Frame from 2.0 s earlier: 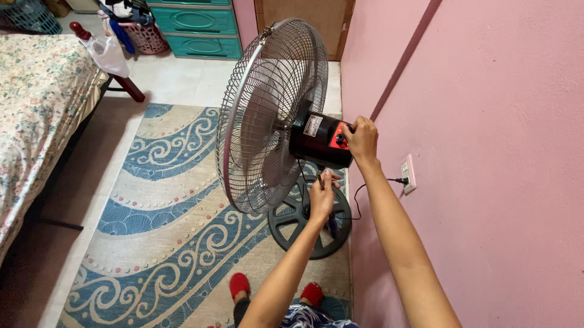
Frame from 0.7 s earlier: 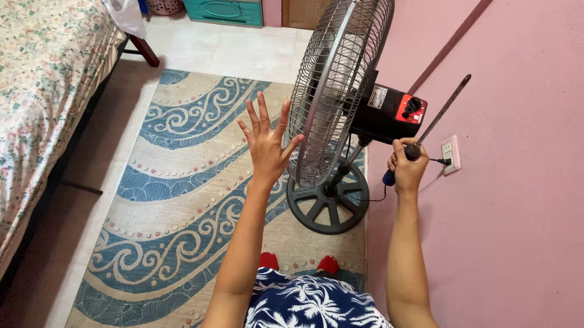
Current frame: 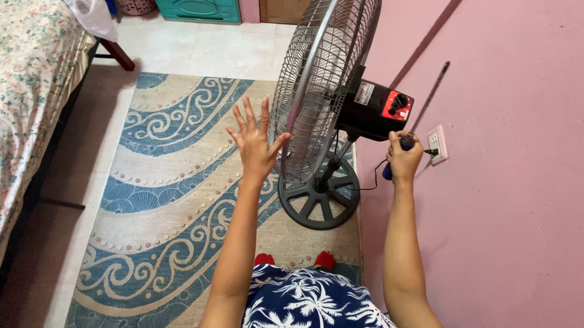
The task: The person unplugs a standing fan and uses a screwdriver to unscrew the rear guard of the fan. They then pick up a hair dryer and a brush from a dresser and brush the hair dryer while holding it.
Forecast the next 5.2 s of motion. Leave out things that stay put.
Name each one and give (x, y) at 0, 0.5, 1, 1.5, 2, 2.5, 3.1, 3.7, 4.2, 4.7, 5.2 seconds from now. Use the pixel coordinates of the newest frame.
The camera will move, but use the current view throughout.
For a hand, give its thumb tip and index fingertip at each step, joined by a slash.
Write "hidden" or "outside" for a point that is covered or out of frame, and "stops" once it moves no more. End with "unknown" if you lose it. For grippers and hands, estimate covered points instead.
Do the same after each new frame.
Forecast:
long screwdriver with blue handle: (408, 141) (402, 145) (405, 147) (412, 113) (408, 109) (403, 110) (403, 109) (409, 100) (409, 96) (410, 94) (405, 90)
left hand: (293, 134)/(268, 100) (278, 123)/(248, 96) (269, 117)/(242, 95) (270, 118)/(242, 96) (266, 118)/(249, 101) (269, 119)/(250, 100) (279, 122)/(268, 97) (288, 127)/(276, 106) (301, 131)/(270, 102) (299, 133)/(265, 106) (303, 136)/(270, 111)
right hand: (392, 133)/(395, 137) (386, 137)/(390, 142) (389, 139)/(392, 143) (399, 110)/(406, 105) (390, 109)/(401, 105) (389, 111)/(399, 108) (389, 111)/(397, 107) (393, 106)/(399, 98) (394, 104)/(396, 96) (393, 105)/(394, 97) (392, 101)/(389, 94)

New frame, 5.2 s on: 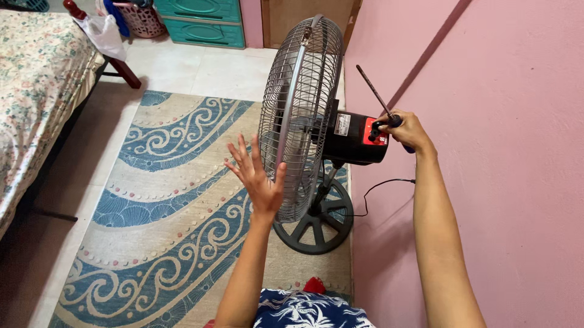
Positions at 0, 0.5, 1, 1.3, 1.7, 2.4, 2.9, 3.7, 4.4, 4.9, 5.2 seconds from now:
black standing fan with wire guard: (312, 137) (312, 141) (319, 141) (319, 141) (320, 145) (324, 143) (329, 145) (342, 154) (330, 153) (321, 140) (324, 143)
long screwdriver with blue handle: (393, 118) (418, 122) (406, 153) (400, 168) (384, 183) (398, 190) (423, 224) (362, 228) (370, 232) (359, 157) (363, 164)
left hand: (285, 161)/(255, 136) (290, 172)/(266, 145) (270, 178)/(260, 163) (279, 163)/(265, 138) (338, 172)/(330, 140) (351, 180)/(345, 151) (361, 200)/(362, 173) (335, 193)/(351, 176) (344, 122)/(352, 98) (372, 118)/(377, 111) (375, 128)/(384, 117)
right hand: (381, 129)/(378, 122) (399, 123)/(398, 114) (383, 151)/(383, 140) (376, 160)/(378, 155) (354, 175)/(372, 161) (372, 180)/(386, 167) (406, 205)/(422, 197) (358, 212)/(390, 210) (362, 213)/(396, 210) (352, 143)/(381, 127) (358, 150)/(386, 133)

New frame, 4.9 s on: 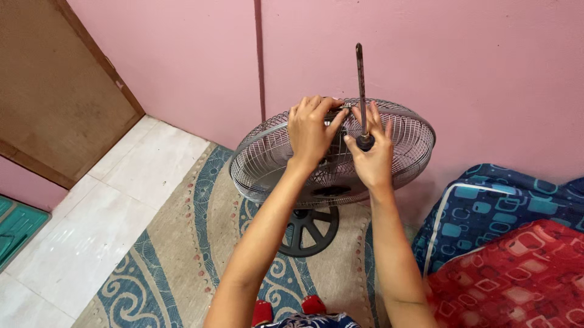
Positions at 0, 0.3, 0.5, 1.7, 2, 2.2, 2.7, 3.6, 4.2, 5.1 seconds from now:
long screwdriver with blue handle: (365, 139) (371, 140) (377, 139) (383, 141) (379, 140) (388, 130) (373, 104) (397, 111) (412, 108) (387, 108)
left hand: (345, 110)/(338, 104) (349, 114)/(343, 103) (332, 134)/(318, 107) (266, 170)/(248, 152) (298, 133)/(293, 119) (322, 118)/(320, 109) (318, 116)/(316, 109) (332, 107)/(327, 103) (333, 112)/(330, 101) (323, 114)/(318, 104)
right hand: (344, 140)/(352, 110) (350, 139)/(358, 108) (356, 139)/(363, 109) (361, 142)/(367, 111) (358, 141)/(362, 112) (371, 125)/(376, 105) (355, 111)/(359, 97) (388, 111)/(396, 100) (407, 111)/(404, 104) (385, 112)/(374, 106)

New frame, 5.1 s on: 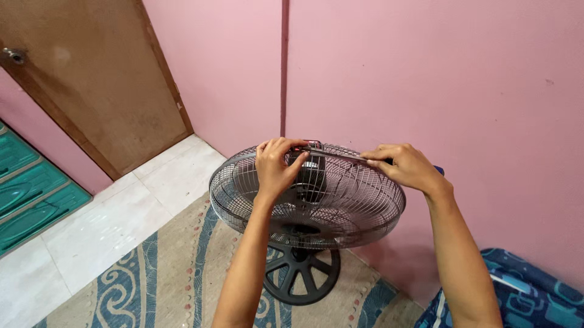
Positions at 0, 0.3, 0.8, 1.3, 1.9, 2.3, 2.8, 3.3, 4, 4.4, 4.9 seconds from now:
long screwdriver with blue handle: (372, 160) (373, 159) (366, 156) (365, 154) (369, 149) (371, 152) (368, 156) (371, 149) (369, 154) (370, 151) (371, 157)
right hand: (369, 163)/(361, 156) (366, 158)/(360, 154) (355, 160)/(352, 157) (352, 159)/(349, 157) (363, 152)/(357, 147) (366, 151)/(357, 148) (364, 160)/(355, 146) (368, 160)/(371, 145) (377, 161)/(380, 149) (378, 159)/(381, 147) (379, 168)/(381, 150)

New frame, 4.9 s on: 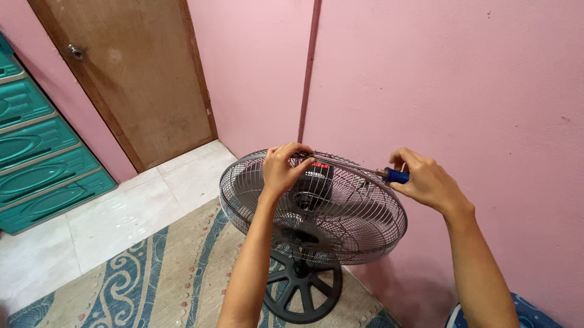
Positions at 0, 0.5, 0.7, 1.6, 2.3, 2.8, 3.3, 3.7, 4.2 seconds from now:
long screwdriver with blue handle: (380, 173) (381, 174) (380, 169) (379, 168) (381, 170) (394, 159) (368, 163) (365, 166) (374, 165)
right hand: (386, 185)/(390, 167) (384, 187)/(388, 167) (385, 179)/(391, 165) (389, 178)/(393, 167) (389, 183)/(388, 168) (388, 173)/(393, 160) (355, 172)/(359, 164) (352, 174)/(362, 169) (374, 178)/(372, 162)

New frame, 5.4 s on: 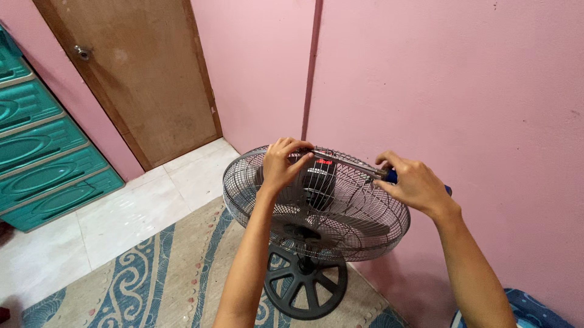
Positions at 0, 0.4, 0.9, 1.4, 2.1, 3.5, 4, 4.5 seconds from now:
long screwdriver with blue handle: (381, 174) (380, 173) (383, 167) (385, 168) (382, 170) (387, 161) stops
left hand: (312, 155)/(310, 147) (314, 155)/(312, 147) (316, 155)/(314, 146) (316, 155)/(316, 146) (316, 156)/(317, 144) stops
right hand: (374, 185)/(376, 165) (375, 184)/(378, 174) (387, 178)/(389, 162) (389, 180)/(389, 163) (391, 183)/(395, 172) (394, 171)/(398, 156) (393, 172)/(395, 162) (394, 175)/(401, 166)

